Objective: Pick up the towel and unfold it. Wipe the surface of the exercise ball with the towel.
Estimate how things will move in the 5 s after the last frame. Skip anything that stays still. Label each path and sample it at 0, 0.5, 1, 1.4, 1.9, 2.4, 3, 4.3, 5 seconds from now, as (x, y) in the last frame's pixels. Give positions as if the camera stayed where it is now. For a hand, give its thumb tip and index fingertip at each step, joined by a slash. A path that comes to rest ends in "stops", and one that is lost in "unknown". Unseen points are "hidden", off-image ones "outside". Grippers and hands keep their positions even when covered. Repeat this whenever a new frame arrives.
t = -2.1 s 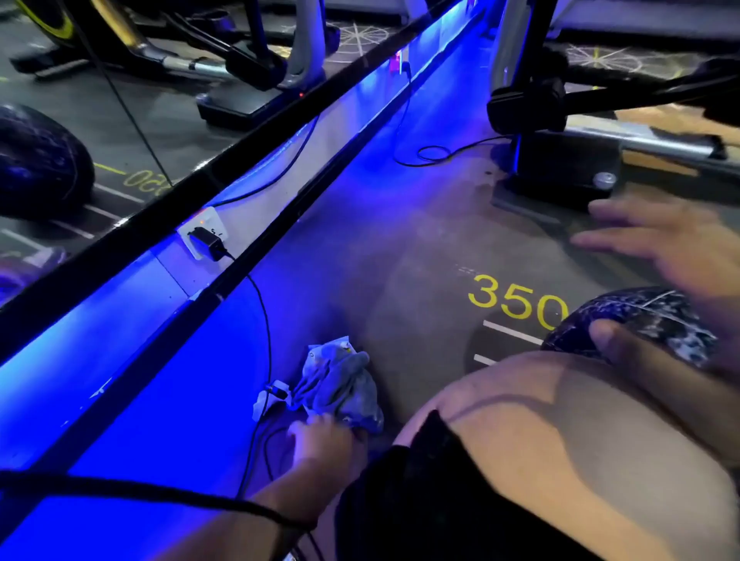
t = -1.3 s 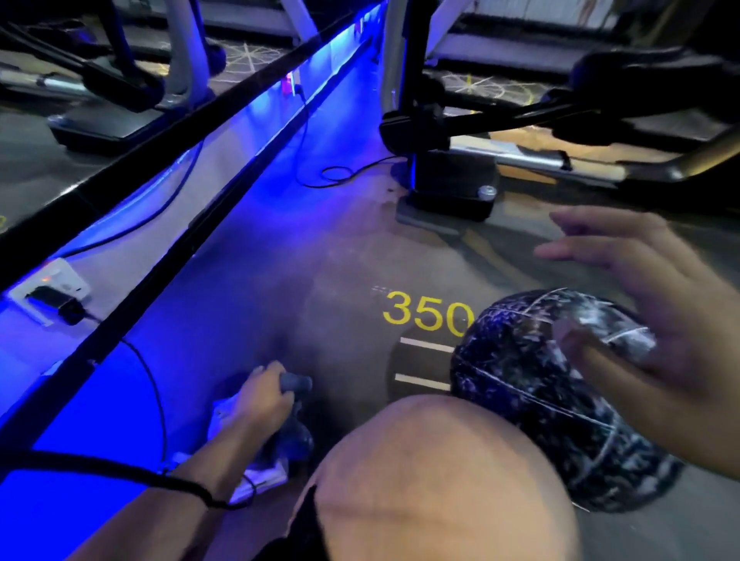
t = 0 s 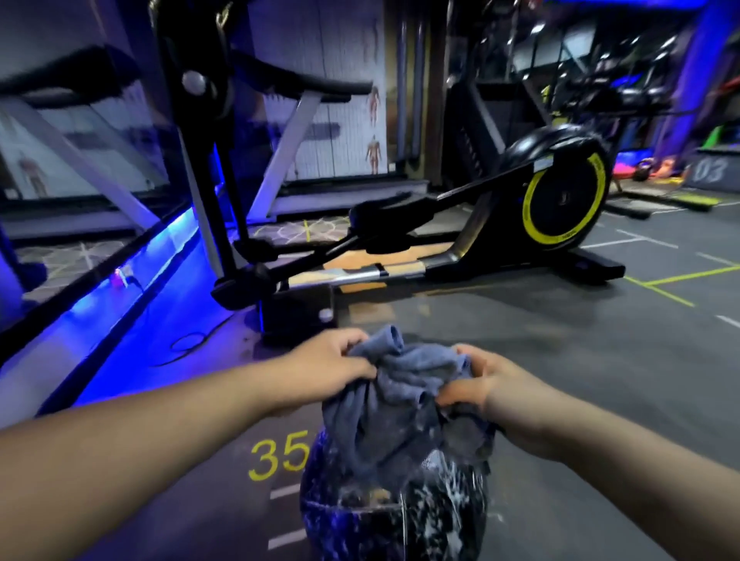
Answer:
blue-gray towel: (402, 399) (407, 422) (393, 448) (386, 456) (399, 461) (424, 457) (470, 437) (438, 398) (463, 394)
black stitched exercise ball: (393, 492) (393, 492) (393, 492) (393, 492) (393, 492) (413, 487) (431, 482) (437, 491) (437, 490)
left hand: (374, 373)/(378, 364) (385, 414)/(372, 391) (357, 417)/(355, 398) (355, 429)/(357, 409) (377, 464)/(391, 429) (369, 486)/(371, 412) (409, 477)/(405, 405) (409, 480)/(403, 416) (409, 482)/(403, 422)
right hand: (440, 404)/(433, 380) (449, 411)/(446, 403) (434, 406)/(438, 403) (426, 408)/(432, 389) (427, 436)/(408, 409) (419, 419)/(443, 401) (450, 401)/(463, 386) (425, 402)/(433, 387) (467, 398)/(461, 391)

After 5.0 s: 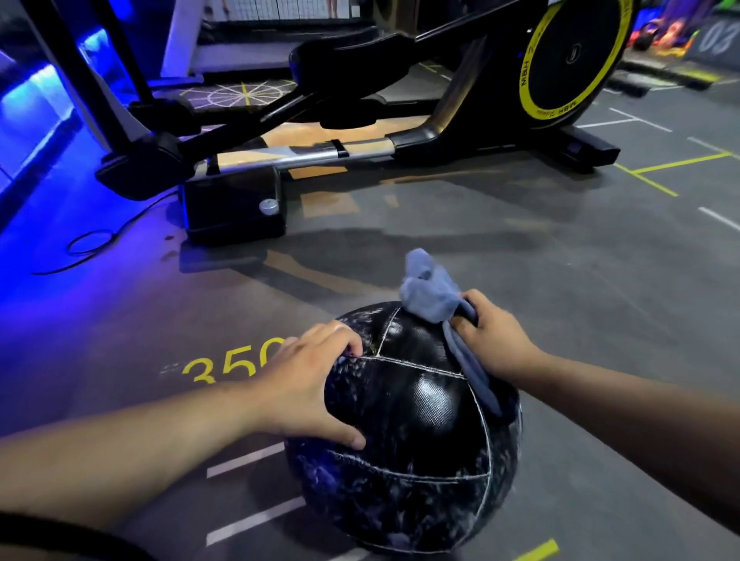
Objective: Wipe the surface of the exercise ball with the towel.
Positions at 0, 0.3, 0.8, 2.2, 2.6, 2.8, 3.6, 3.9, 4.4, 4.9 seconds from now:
blue-gray towel: (445, 310) (359, 317) (502, 297) (501, 308) (450, 353) (486, 315) (443, 369) (472, 343) (460, 323) (428, 337)
black stitched exercise ball: (402, 426) (407, 420) (453, 434) (473, 426) (476, 430) (480, 423) (471, 423) (473, 425) (481, 428) (490, 437)
left hand: (367, 444)/(360, 358) (374, 427)/(362, 339) (417, 410)/(410, 324) (421, 415)/(424, 342) (423, 421)/(423, 342) (433, 408)/(440, 333) (415, 403)/(425, 333) (416, 407)/(423, 345) (417, 424)/(416, 359) (418, 445)/(418, 372)
right hand: (450, 316)/(442, 306) (390, 371)/(368, 340) (523, 278)/(517, 287) (505, 316)/(490, 300) (469, 377)/(447, 351) (506, 326)/(487, 305) (459, 407)/(439, 384) (474, 383)/(454, 359) (447, 360)/(434, 357) (418, 368)/(411, 368)

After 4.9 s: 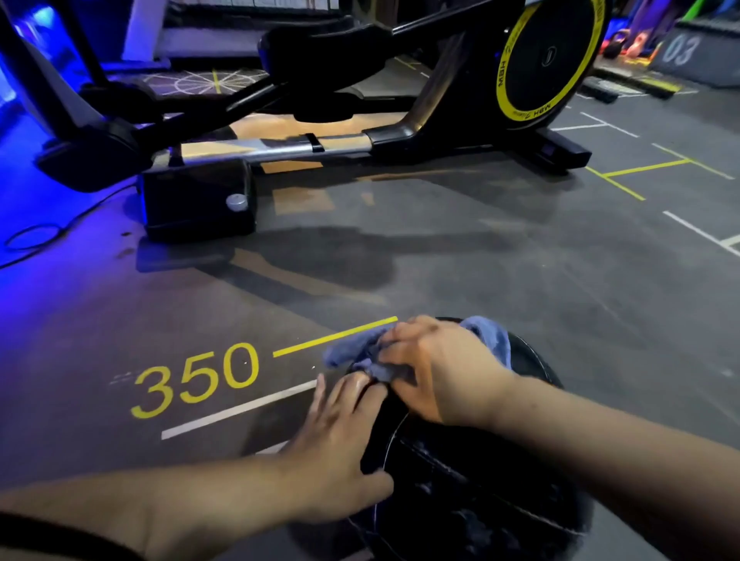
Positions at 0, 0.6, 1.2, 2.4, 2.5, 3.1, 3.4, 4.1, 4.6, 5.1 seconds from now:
blue-gray towel: (399, 347) (426, 302) (487, 300) (431, 335) (422, 330) (405, 340) (504, 320) (486, 347) (485, 356) (361, 327)
black stitched exercise ball: (465, 449) (466, 446) (464, 441) (466, 440) (466, 442) (454, 434) (445, 435) (447, 434) (444, 431) (412, 404)
left hand: (386, 467)/(389, 385) (402, 439)/(406, 367) (391, 439)/(399, 369) (392, 432)/(391, 353) (389, 430)/(391, 357) (376, 421)/(381, 355) (352, 414)/(367, 357) (357, 409)/(370, 348) (362, 392)/(364, 355) (311, 422)/(304, 423)
right hand: (388, 382)/(380, 381) (440, 310)/(438, 305) (486, 301)/(491, 314) (417, 361)/(385, 347) (414, 370)/(394, 349) (403, 366)/(391, 351) (504, 315)/(495, 306) (469, 400)/(454, 370) (460, 398)/(452, 356) (357, 362)/(333, 340)

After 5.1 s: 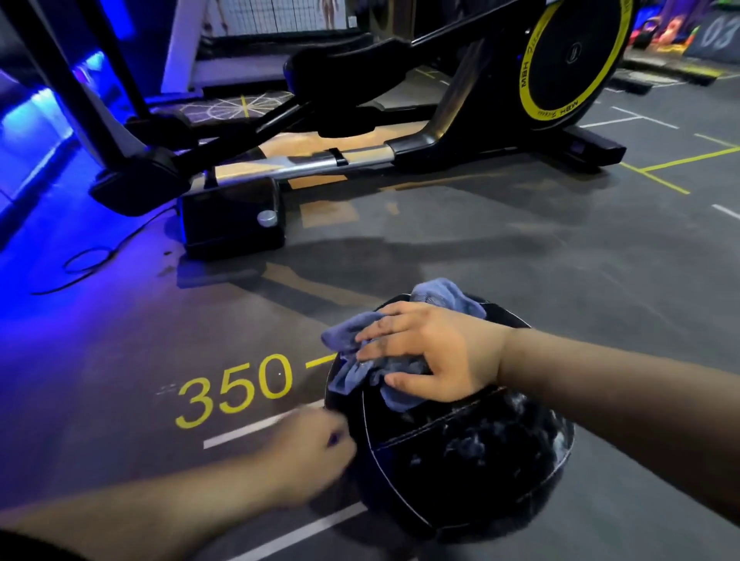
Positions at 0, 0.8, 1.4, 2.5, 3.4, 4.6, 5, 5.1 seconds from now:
blue-gray towel: (393, 338) (490, 322) (518, 327) (473, 329) (455, 352) (444, 352) (396, 388) (458, 347)
black stitched exercise ball: (449, 416) (493, 424) (473, 436) (432, 460) (429, 478) (405, 483) stops
left hand: (347, 434)/(340, 435) (454, 382)/(431, 340) (390, 417)/(384, 371) (396, 464)/(417, 372) (374, 489)/(387, 395) (372, 477)/(381, 386) (355, 475)/(367, 375) (368, 466)/(385, 372)
right hand: (391, 374)/(366, 352) (491, 336)/(481, 303) (520, 324)/(508, 302) (482, 333)/(471, 314) (452, 364)/(445, 328) (438, 361)/(438, 330) (390, 418)/(382, 382) (469, 367)/(467, 339)

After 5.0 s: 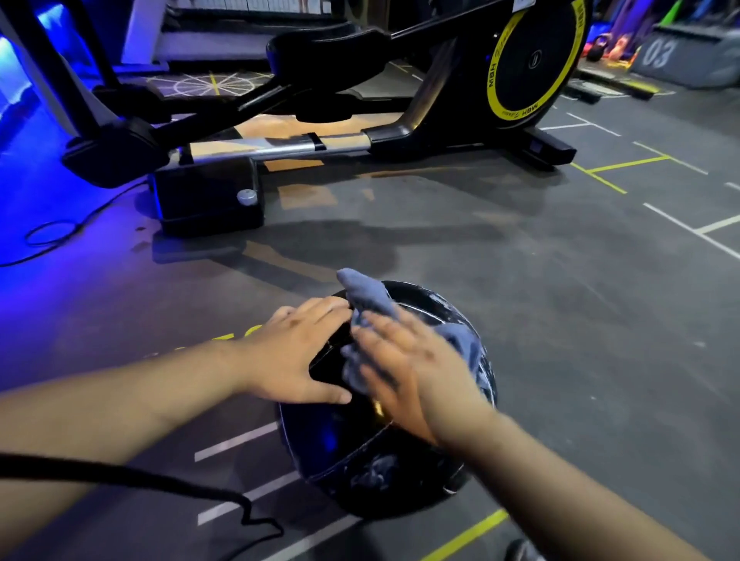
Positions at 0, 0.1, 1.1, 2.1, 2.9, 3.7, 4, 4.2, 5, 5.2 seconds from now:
blue-gray towel: (387, 326) (437, 296) (418, 348) (466, 316) (327, 302) (387, 317) (379, 297) (380, 316) (392, 345) (373, 358)
black stitched exercise ball: (388, 399) (392, 397) (391, 391) (383, 396) (326, 431) (355, 441) (357, 423) (357, 429) (355, 456) (355, 456)
left hand: (354, 394)/(361, 319) (364, 387)/(377, 316) (357, 361)/(368, 305) (308, 389)/(322, 331) (293, 432)/(299, 331) (333, 423)/(346, 349) (334, 392)/(347, 318) (338, 387)/(345, 312) (361, 316)/(362, 313) (349, 332)/(332, 313)
right hand: (382, 349)/(375, 322) (446, 311)/(444, 290) (389, 403)/(401, 358) (456, 314)/(456, 300) (332, 310)/(326, 297) (390, 326)/(381, 307) (384, 308)/(371, 297) (362, 340)/(361, 321) (395, 285)/(365, 303) (395, 297)/(373, 315)

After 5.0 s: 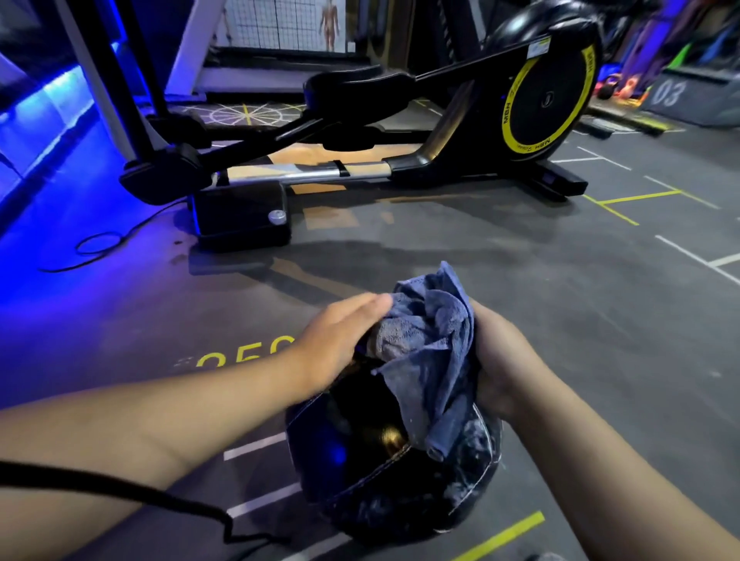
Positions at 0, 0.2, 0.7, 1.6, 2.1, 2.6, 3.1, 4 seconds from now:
blue-gray towel: (425, 347) (408, 359) (413, 355) (441, 390) (414, 365) (452, 372) (487, 341) (503, 333)
black stitched exercise ball: (393, 434) (393, 434) (393, 434) (393, 434) (410, 422) (415, 416) stops
left hand: (401, 320)/(398, 320) (388, 335)/(373, 319) (338, 325)/(367, 322) (374, 413)/(396, 391) (363, 362)/(391, 332) (393, 368)/(397, 320) (387, 369)/(394, 319) (385, 361)/(393, 315)
right hand: (430, 296)/(402, 311) (428, 307)/(407, 322) (487, 316)/(460, 311) (372, 387)/(433, 357) (428, 376)/(426, 331) (468, 360)/(469, 341) (504, 360)/(498, 359) (500, 351)/(500, 343)

